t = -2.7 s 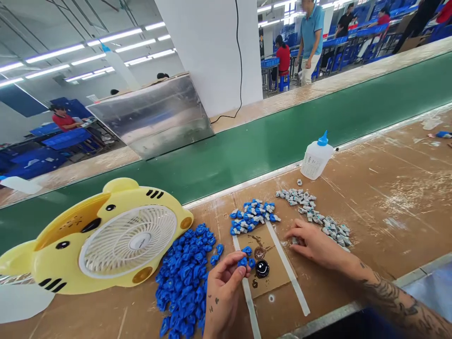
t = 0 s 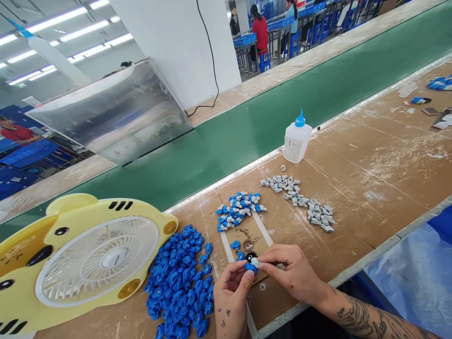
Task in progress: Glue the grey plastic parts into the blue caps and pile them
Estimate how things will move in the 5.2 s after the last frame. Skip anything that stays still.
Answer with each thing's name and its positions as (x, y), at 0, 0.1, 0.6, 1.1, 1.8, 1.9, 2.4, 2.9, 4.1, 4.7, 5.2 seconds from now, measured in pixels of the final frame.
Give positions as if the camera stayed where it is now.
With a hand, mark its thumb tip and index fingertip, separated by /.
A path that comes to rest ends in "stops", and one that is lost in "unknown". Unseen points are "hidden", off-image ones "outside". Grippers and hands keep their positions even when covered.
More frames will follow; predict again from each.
blue plastic cap: (250, 268) (249, 270) (246, 265) (257, 207) hidden hidden hidden hidden hidden hidden hidden
small grey plastic part: (256, 263) (254, 265) (249, 265) (262, 203) hidden hidden hidden hidden hidden hidden hidden
blue plastic cap: hidden hidden hidden hidden (222, 271) (224, 273) (232, 277) (234, 273) (248, 265) (248, 263) (243, 259)
small grey plastic part: hidden hidden hidden hidden hidden hidden hidden (279, 242) (278, 239) (254, 258) (246, 260)
left hand: (249, 268)/(245, 264) (251, 269)/(248, 264) (248, 270)/(245, 257) (206, 254)/(216, 249) (222, 271)/(218, 274) (227, 276)/(224, 265) (229, 281)/(228, 271) (238, 280)/(233, 266) (251, 267)/(249, 261) (249, 265)/(242, 259) (245, 267)/(239, 252)
right hand: (256, 262)/(253, 267) (256, 266)/(251, 272) (247, 267)/(246, 271) (265, 202)/(264, 208) (287, 199)/(287, 206) (287, 199)/(285, 206) (285, 216)/(274, 222) (282, 241)/(273, 245) (281, 239)/(275, 244) (256, 260)/(252, 265) (245, 260)/(245, 267)

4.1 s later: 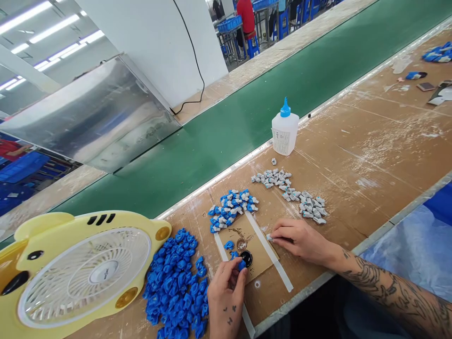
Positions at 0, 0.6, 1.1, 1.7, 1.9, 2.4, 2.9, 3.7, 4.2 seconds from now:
blue plastic cap: (242, 266) (241, 264) (237, 260) (251, 202) hidden hidden hidden hidden hidden
small grey plastic part: (270, 237) (243, 261) (236, 264) (256, 201) hidden hidden hidden hidden hidden
blue plastic cap: hidden hidden hidden (207, 256) (203, 256) (229, 265) (239, 265) stops
small grey plastic part: hidden hidden hidden hidden hidden hidden (264, 241) (258, 244) (242, 266)
left hand: (244, 267)/(242, 261) (239, 269)/(234, 261) (236, 270)/(232, 254) (201, 259)/(213, 252) (201, 258)/(208, 252) (228, 268)/(227, 260) (239, 268)/(242, 262) (239, 268)/(235, 259) (242, 270)/(238, 259)
right hand: (271, 237)/(267, 242) (244, 264)/(241, 268) (235, 265)/(235, 270) (258, 197)/(258, 202) (281, 190)/(281, 193) (273, 214)/(268, 218) (265, 240)/(260, 243) (259, 246)/(254, 246) (244, 267)/(235, 272)

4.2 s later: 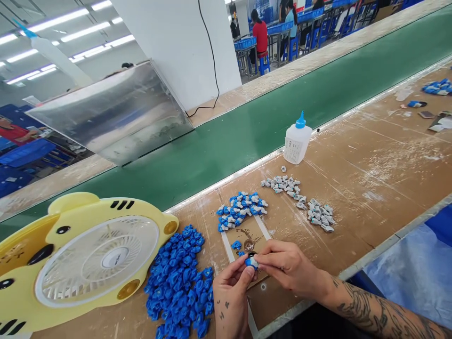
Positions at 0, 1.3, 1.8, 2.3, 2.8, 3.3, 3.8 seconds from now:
blue plastic cap: (249, 264) hidden (256, 209) hidden hidden hidden hidden
small grey plastic part: (254, 262) hidden (259, 211) hidden hidden hidden hidden
blue plastic cap: hidden (204, 254) (210, 278) (232, 264) (240, 262) (252, 263) (251, 264)
small grey plastic part: hidden hidden hidden hidden (289, 227) (272, 238) (270, 243)
left hand: (253, 265)/(248, 256) (209, 254)/(210, 248) (216, 276)/(216, 263) (234, 268)/(232, 254) (244, 267)/(240, 258) (256, 265)/(255, 258) (254, 266)/(249, 260)
right hand: (257, 262)/(247, 268) (282, 221)/(284, 225) (259, 224)/(259, 225) (302, 205)/(300, 209) (288, 226)/(278, 228) (275, 238)/(270, 241) (272, 243)/(267, 247)

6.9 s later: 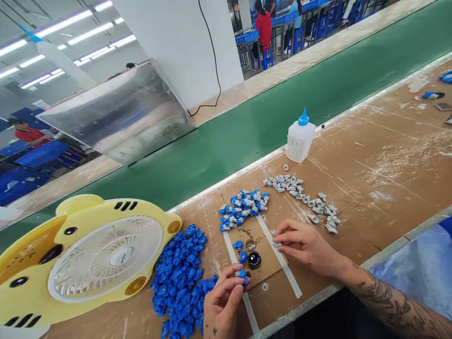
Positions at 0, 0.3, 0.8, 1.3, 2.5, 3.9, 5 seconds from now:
blue plastic cap: (243, 276) (245, 274) (250, 265) (252, 264) (243, 274) hidden hidden
small grey plastic part: (278, 245) (278, 246) (281, 249) (282, 248) (247, 274) hidden hidden
small grey plastic part: hidden hidden hidden hidden hidden (287, 187) (272, 256)
left hand: (240, 283)/(242, 280) (245, 277)/(241, 271) (250, 268)/(249, 258) (256, 266)/(254, 258) (244, 281)/(238, 269) (196, 268)/(210, 264) (234, 269)/(231, 262)
right hand: (276, 243)/(270, 245) (276, 247)/(270, 247) (279, 249)/(273, 249) (282, 249)/(276, 250) (248, 279)/(243, 277) (285, 192)/(281, 196) (269, 257)/(272, 261)

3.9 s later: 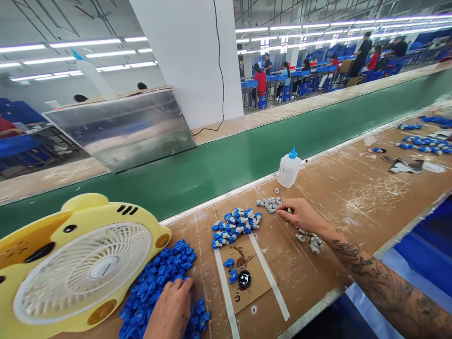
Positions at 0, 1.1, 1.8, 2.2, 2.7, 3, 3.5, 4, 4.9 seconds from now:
blue plastic cap: hidden (226, 285) (237, 290) (238, 284) (243, 284) (240, 281) (245, 284) stops
small grey plastic part: (280, 208) (265, 274) (263, 273) (262, 267) (262, 268) (260, 267) (258, 269) (259, 269) (254, 277)
left hand: (181, 290)/(195, 288) (228, 286)/(224, 279) (238, 290)/(232, 280) (238, 287)/(239, 277) (245, 285)/(243, 279) (243, 284)/(237, 278) (246, 286)/(246, 280) (250, 286)/(246, 281) (249, 283)/(242, 276)
right hand: (278, 212)/(274, 216) (262, 274)/(264, 280) (261, 272)/(258, 274) (263, 265)/(258, 268) (263, 266)/(260, 271) (261, 266)/(256, 272) (259, 267)/(256, 274) (259, 267)/(256, 274) (256, 280)/(247, 286)

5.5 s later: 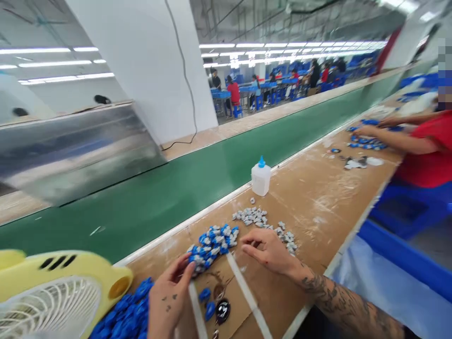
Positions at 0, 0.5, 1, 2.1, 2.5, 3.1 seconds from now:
white glue bottle with blue nozzle: (261, 179) (258, 177) (265, 222) (268, 283) (267, 284) (262, 278)
right hand: (242, 242)/(240, 239) (255, 168)/(258, 164) (254, 214)/(252, 205) (252, 322)/(250, 288) (251, 321)/(248, 290) (245, 304)/(246, 277)

